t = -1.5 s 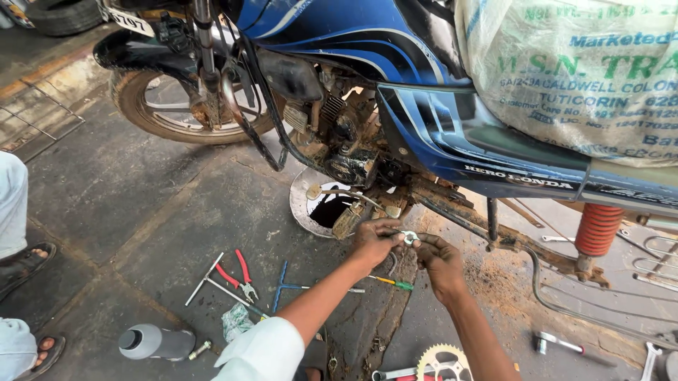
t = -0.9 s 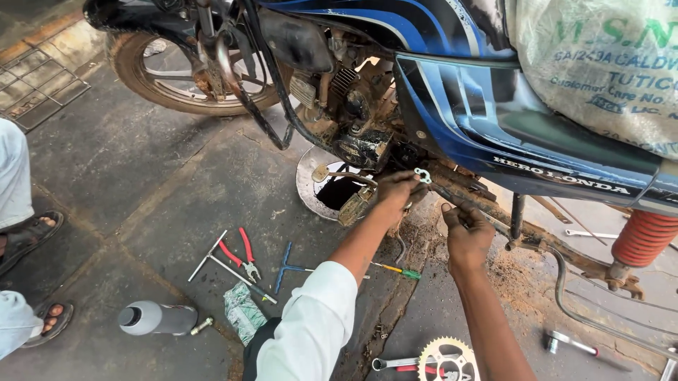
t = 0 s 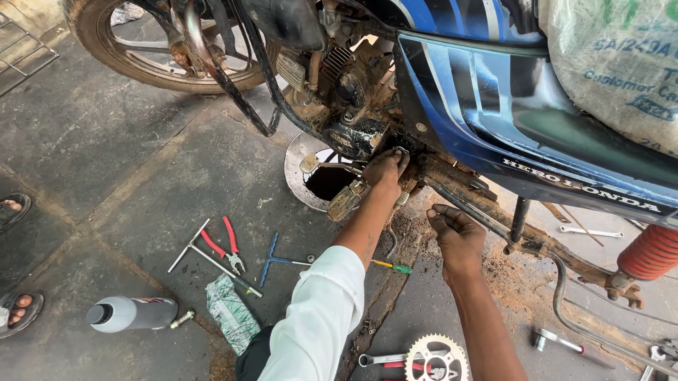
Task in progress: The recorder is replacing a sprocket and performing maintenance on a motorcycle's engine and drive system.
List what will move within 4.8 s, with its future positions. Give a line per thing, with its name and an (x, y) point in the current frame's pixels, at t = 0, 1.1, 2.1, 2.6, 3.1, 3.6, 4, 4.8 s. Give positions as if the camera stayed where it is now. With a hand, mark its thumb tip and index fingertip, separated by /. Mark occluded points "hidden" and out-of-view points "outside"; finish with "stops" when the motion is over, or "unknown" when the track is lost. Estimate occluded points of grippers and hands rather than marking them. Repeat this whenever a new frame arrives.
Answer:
right hand: (430, 217)/(434, 208) (430, 216)/(434, 210) (424, 215)/(425, 210) (425, 214)/(426, 211) (425, 214)/(426, 210) (424, 212)/(424, 210) (411, 206)/(414, 205) (403, 157)/(411, 153)

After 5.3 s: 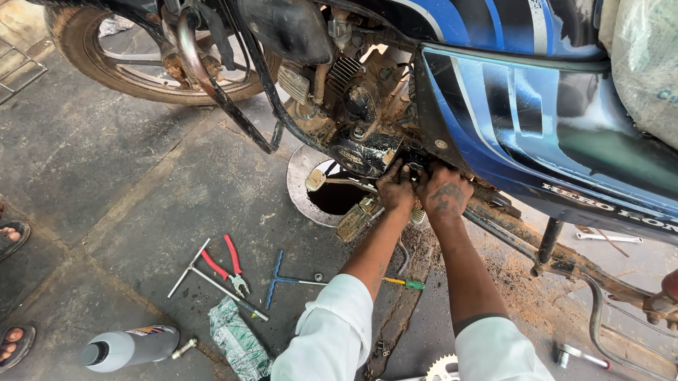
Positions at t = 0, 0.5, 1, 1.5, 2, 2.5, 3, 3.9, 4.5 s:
small silver sprocket lock plate: (413, 171) (414, 170) (413, 172) (411, 170) (415, 162) (415, 159) (415, 159) (416, 161) (416, 152)
left hand: (407, 168)/(404, 161) (408, 171)/(404, 159) (409, 169)/(404, 158) (407, 168)/(404, 161) (415, 169)/(409, 162) (421, 163)/(411, 165) (424, 155)/(422, 170) (428, 169)/(411, 159) (423, 158)/(411, 148)
right hand: (419, 175)/(432, 176) (421, 172)/(430, 171) (423, 173)/(432, 176) (422, 177)/(431, 176) (440, 263)/(444, 265) outside outside (429, 334)/(428, 327) (305, 316)/(312, 314)

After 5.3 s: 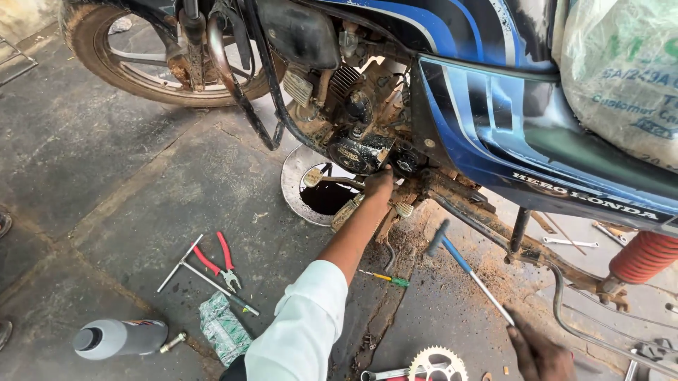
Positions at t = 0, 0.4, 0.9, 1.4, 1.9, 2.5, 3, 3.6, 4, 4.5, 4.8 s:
blue-handled T wrench: (456, 256) (427, 219) (413, 215) (412, 212) (410, 212) (409, 213) (400, 233) (402, 235) (403, 238) (412, 209) (415, 206)
left hand: (390, 168)/(394, 175) (393, 162)/(399, 177) (392, 162)/(397, 155) (387, 160)/(394, 161) (391, 162)/(391, 163) (386, 164)/(386, 167) (391, 160)/(389, 163) stops
right hand: (512, 332)/(514, 314) (510, 261)/(491, 227) (503, 237)/(474, 214) (506, 239)/(473, 212) (497, 233)/(467, 206) (496, 235)/(467, 216) (497, 242)/(463, 228) (507, 251)/(464, 232) (512, 257)/(473, 235) (506, 235)/(472, 206) (504, 239)/(481, 210)

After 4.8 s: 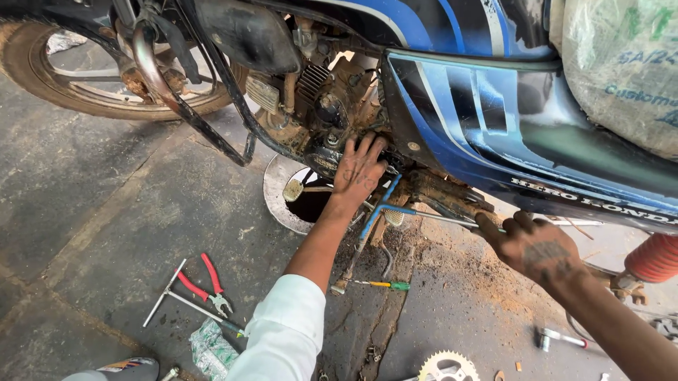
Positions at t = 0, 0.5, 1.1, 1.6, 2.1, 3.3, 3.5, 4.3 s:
blue-handled T wrench: (409, 212) (415, 209) (402, 236) (398, 241) (402, 235) (397, 226) (384, 221) (378, 213)
left hand: (374, 167)/(375, 168) (374, 167)/(376, 168) (376, 167)/(377, 169) (377, 168)/(379, 170) (375, 170)/(376, 173) (415, 191)/(426, 192) (405, 191)/(407, 185) (459, 175)/(397, 180)
right hand: (509, 246)/(480, 217) (513, 248)/(490, 226) (520, 251)/(474, 233) (512, 257)/(470, 238) (516, 262)/(483, 240) (525, 257)/(477, 223) (501, 249)/(450, 218) (497, 237)/(444, 207)

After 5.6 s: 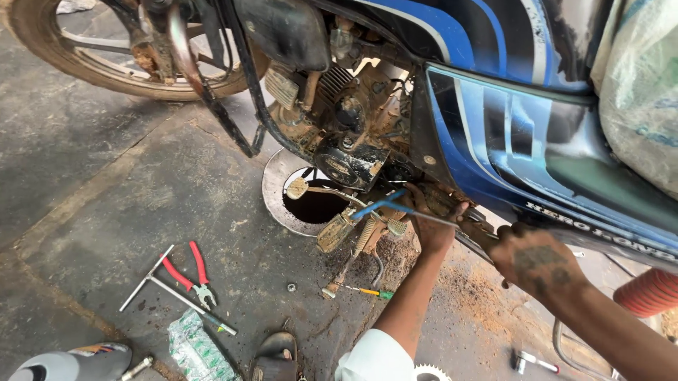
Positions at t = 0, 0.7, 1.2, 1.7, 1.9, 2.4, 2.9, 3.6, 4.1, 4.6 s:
small silver sprocket lock plate: (398, 182) (400, 188) (401, 192) (381, 226) (389, 222) (397, 190) (404, 179) hidden hidden hidden
blue-handled T wrench: (406, 210) (427, 210) (449, 323) (400, 364) (412, 369) (426, 340) stops
left hand: (472, 205)/(409, 186) (416, 181)/(389, 180) (394, 185)/(391, 191) (383, 226)/(371, 226) (385, 233)/(387, 220) (391, 193)/(397, 180) (394, 179)/(398, 181) (393, 177)/(394, 178) (385, 179)/(389, 179) (382, 181)/(386, 180)
right hand: (505, 260)/(504, 255) (550, 304)/(519, 254) outside outside outside (393, 210)/(396, 199) (395, 188)/(395, 184) (390, 187)/(392, 184) (389, 185)/(396, 186) (386, 184)/(387, 184)

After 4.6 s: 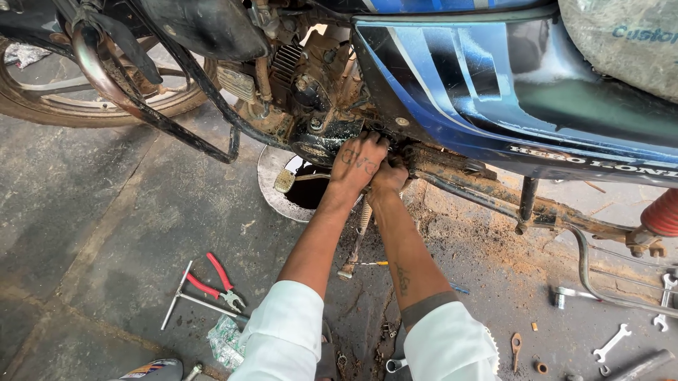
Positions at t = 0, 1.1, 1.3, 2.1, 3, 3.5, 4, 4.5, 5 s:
ratchet wrench with socket: (584, 295) (584, 295) (584, 295) (593, 292) (514, 305) (444, 225) (421, 191) (426, 184) (425, 185)
left hand: (371, 151)/(374, 149) (377, 156)/(384, 145) (392, 179)/(398, 168) (440, 281)/(437, 279) (496, 297)/(493, 301) (418, 203)/(432, 215) (430, 177)/(445, 175) (450, 173)/(429, 175) (453, 176)/(439, 178)
right hand: (378, 152)/(380, 152) (402, 299)/(401, 304) (444, 328)/(441, 329) (561, 277)/(552, 289) (507, 309)/(518, 297) (499, 258)/(513, 234) (476, 210)/(488, 183) stops

